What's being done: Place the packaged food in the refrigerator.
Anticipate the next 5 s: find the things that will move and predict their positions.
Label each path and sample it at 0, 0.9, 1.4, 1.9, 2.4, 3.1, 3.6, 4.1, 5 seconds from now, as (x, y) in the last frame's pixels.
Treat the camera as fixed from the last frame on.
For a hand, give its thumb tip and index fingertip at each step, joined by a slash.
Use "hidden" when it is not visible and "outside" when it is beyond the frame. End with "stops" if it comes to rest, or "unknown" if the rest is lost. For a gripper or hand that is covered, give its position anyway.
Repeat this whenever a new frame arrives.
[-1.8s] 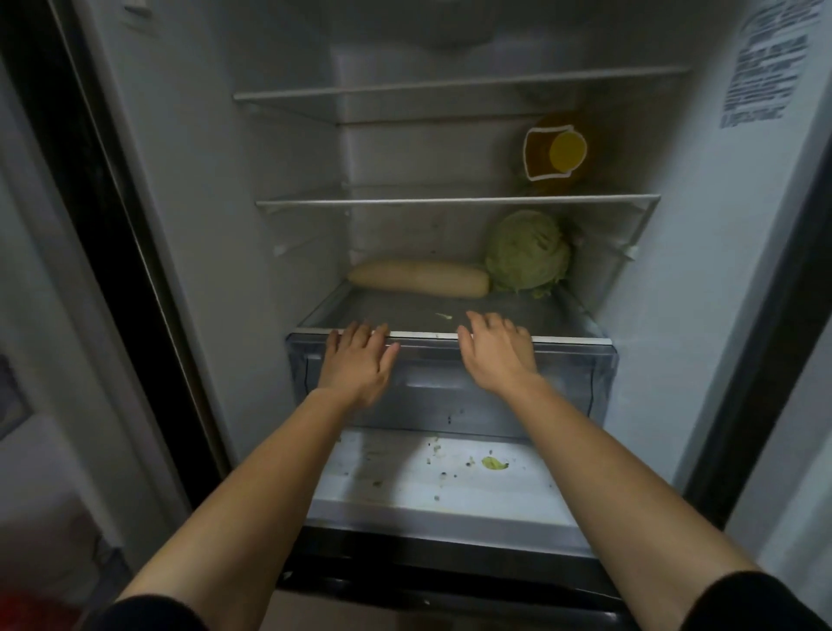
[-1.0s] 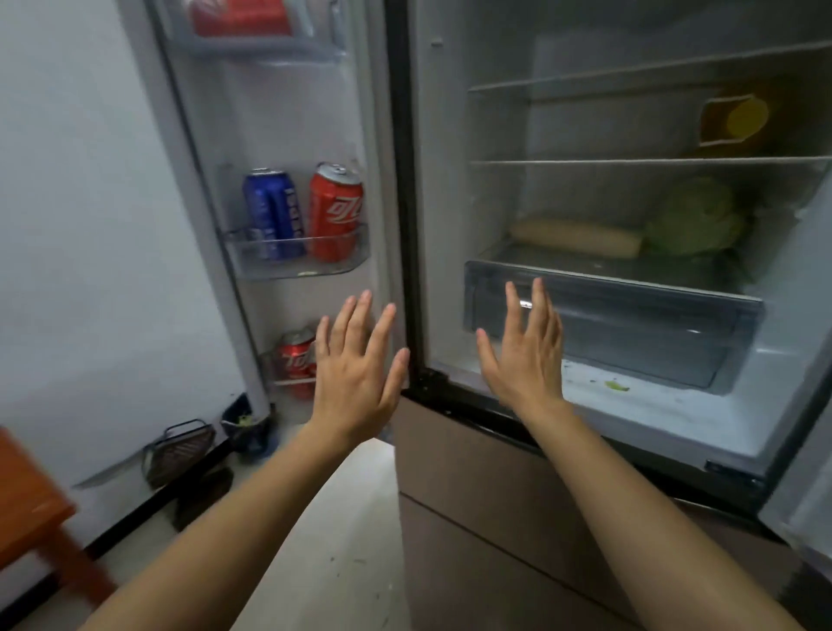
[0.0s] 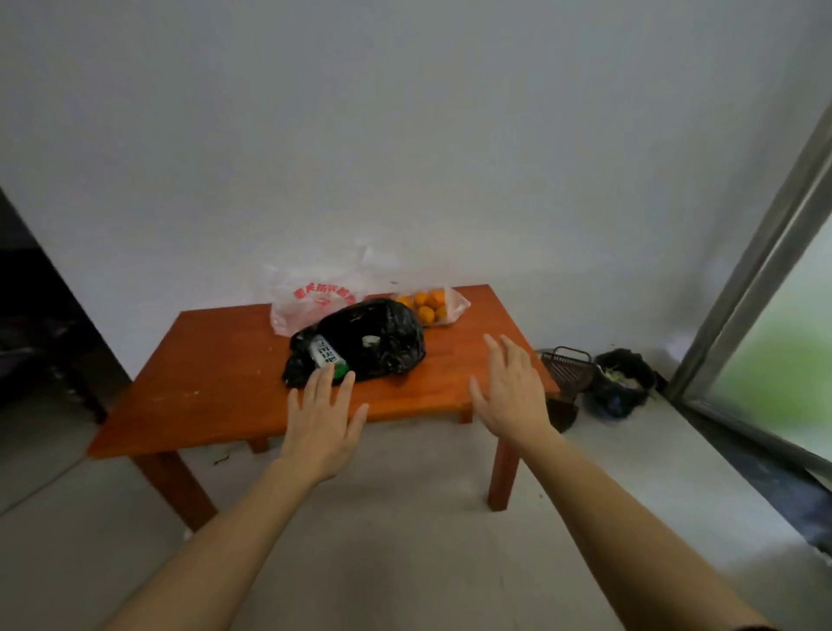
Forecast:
white and green food packet: (328, 358) (328, 358) (322, 358) (349, 348) (426, 379) hidden hidden hidden hidden
left hand: (364, 401)/(348, 368) (297, 357)/(303, 348) (290, 377)/(300, 367) (299, 369)/(301, 366) (375, 376)/(384, 363) outside unknown
right hand: (472, 377)/(491, 337) (336, 334)/(341, 329) (314, 363)/(329, 346) (333, 349)/(364, 339) (394, 393)/(446, 369) unknown

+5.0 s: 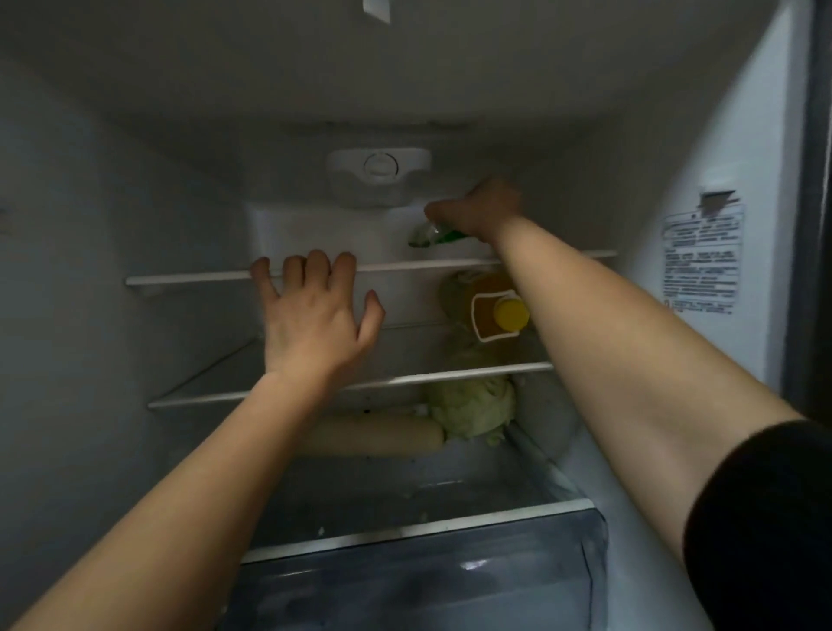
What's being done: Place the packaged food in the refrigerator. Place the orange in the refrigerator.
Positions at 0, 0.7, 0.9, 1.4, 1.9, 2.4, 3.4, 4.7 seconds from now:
white and green food packet: (442, 233) (470, 249) (470, 249) (470, 249) (470, 249) (470, 249) (470, 249) hidden
clear plastic crisper drawer: (422, 579) (422, 579) (422, 579) (412, 609) outside outside outside hidden
left hand: (368, 297)/(336, 275) (370, 340)/(340, 285) (380, 470)/(362, 426) (351, 582)/(331, 554) outside outside unknown
right hand: (423, 213)/(458, 206) (463, 305)/(470, 276) (464, 456)/(465, 421) (449, 577)/(462, 534) outside/(501, 618) outside unknown

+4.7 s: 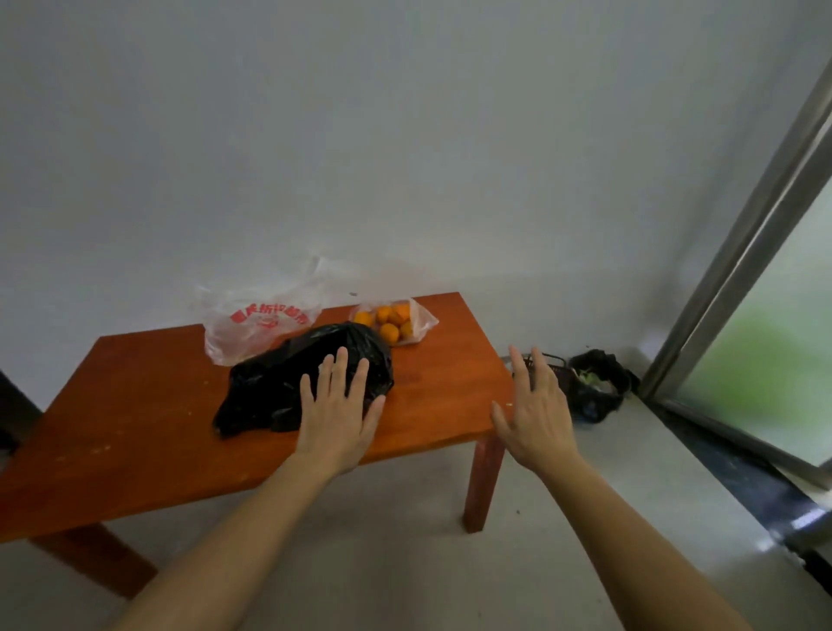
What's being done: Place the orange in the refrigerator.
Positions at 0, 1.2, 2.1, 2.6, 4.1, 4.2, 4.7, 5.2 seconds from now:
orange: (364, 319) (366, 304) (370, 286) (431, 206) hidden hidden hidden hidden
orange: (400, 314) (390, 292) (406, 290) (489, 218) hidden hidden hidden hidden
left hand: (380, 393)/(361, 357) (371, 315)/(367, 308) (379, 300)/(368, 281) (439, 222)/(434, 204) unknown
right hand: (494, 400)/(519, 348) (388, 312)/(394, 300) (403, 301)/(413, 290) (482, 231)/(497, 214) unknown

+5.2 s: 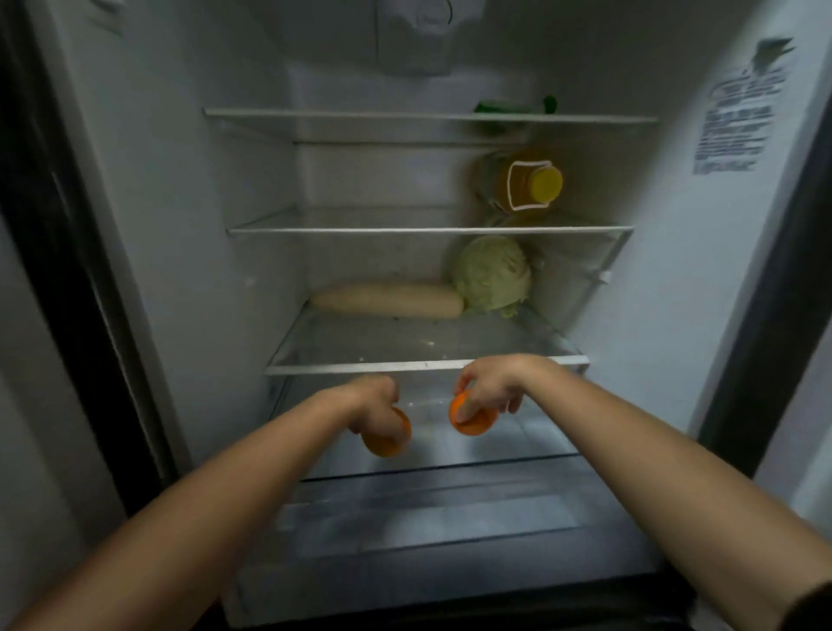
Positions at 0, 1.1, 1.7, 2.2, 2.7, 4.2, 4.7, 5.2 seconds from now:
orange: (386, 432) (400, 449) stops
orange: (472, 412) (457, 435) stops
left hand: (406, 435)/(388, 417) (344, 394)/(317, 359) unknown
right hand: (455, 418)/(459, 398) (451, 369)/(450, 338) outside unknown

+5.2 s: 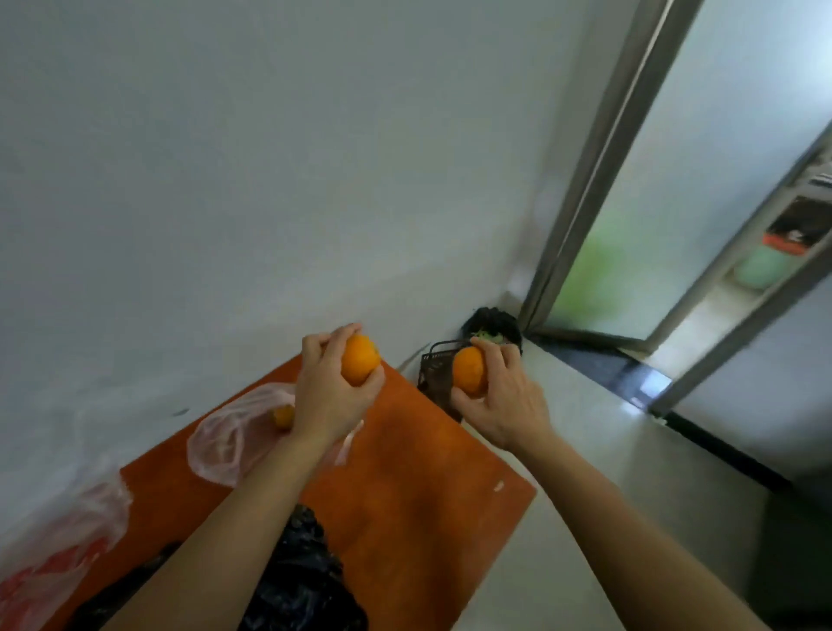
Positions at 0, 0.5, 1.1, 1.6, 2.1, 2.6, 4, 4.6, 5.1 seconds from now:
orange: (359, 358) outside hidden hidden outside outside outside stops
orange: (471, 371) outside hidden hidden outside outside outside stops
left hand: (382, 369)/(359, 326) outside unknown
right hand: (446, 387)/(472, 337) outside unknown

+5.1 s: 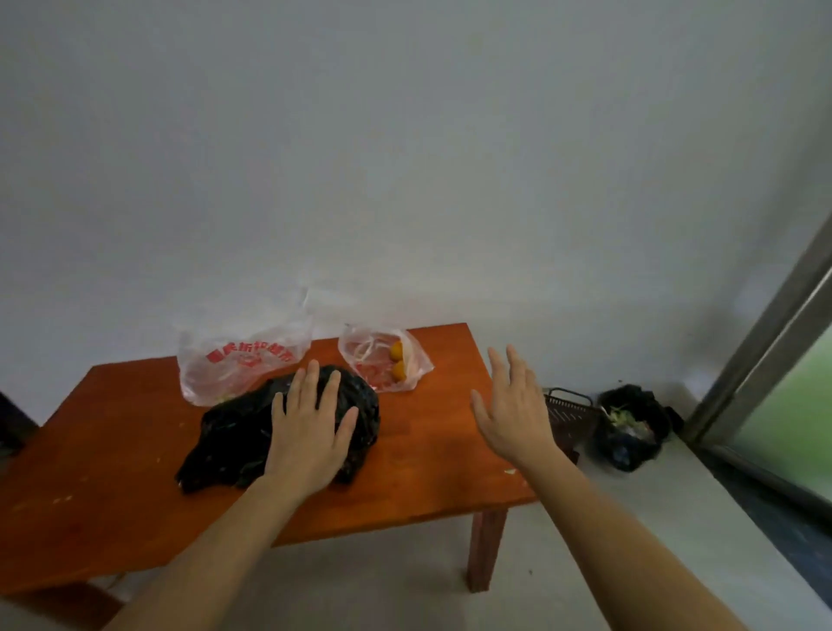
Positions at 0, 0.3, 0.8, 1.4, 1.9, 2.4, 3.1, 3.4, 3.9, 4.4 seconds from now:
orange: (398, 350) (398, 350) (398, 350) (403, 347) (396, 360) (368, 351) (525, 315) outside hidden hidden
orange: (399, 371) (399, 371) (399, 371) (400, 369) (404, 369) (396, 350) (590, 380) outside hidden hidden
left hand: (354, 402)/(332, 370) (345, 348)/(332, 326) (341, 321)/(345, 312) (397, 343)/(405, 336) (397, 360)/(395, 362) (378, 333)/(370, 339) (528, 327)/(544, 303) outside unknown
right hand: (474, 391)/(495, 352) (422, 345)/(437, 317) (389, 333)/(389, 323) (396, 373)/(409, 353) (396, 371)/(407, 356) (386, 357)/(399, 336) (566, 383)/(630, 362) unknown

